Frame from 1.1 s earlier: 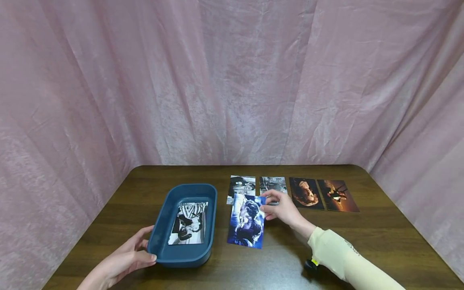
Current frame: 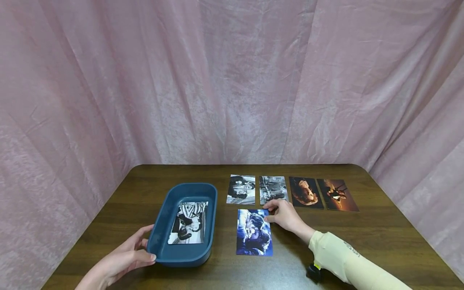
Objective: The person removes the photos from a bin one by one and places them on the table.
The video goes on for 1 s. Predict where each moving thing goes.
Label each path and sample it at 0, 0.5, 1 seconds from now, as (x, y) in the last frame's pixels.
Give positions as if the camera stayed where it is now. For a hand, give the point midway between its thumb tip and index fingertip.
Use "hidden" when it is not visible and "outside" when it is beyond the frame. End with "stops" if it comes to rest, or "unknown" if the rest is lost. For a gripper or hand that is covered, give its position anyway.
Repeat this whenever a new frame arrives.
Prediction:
right hand: (261, 213) (256, 204) (228, 182)

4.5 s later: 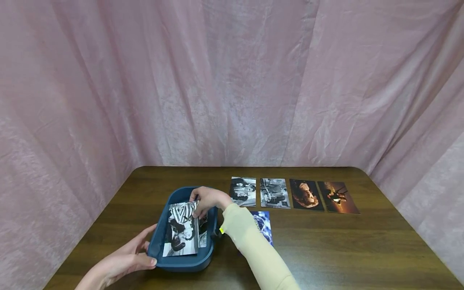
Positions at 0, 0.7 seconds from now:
black-and-white photo with striped clothing: (182, 229) (185, 211)
right hand: (191, 209) (197, 192)

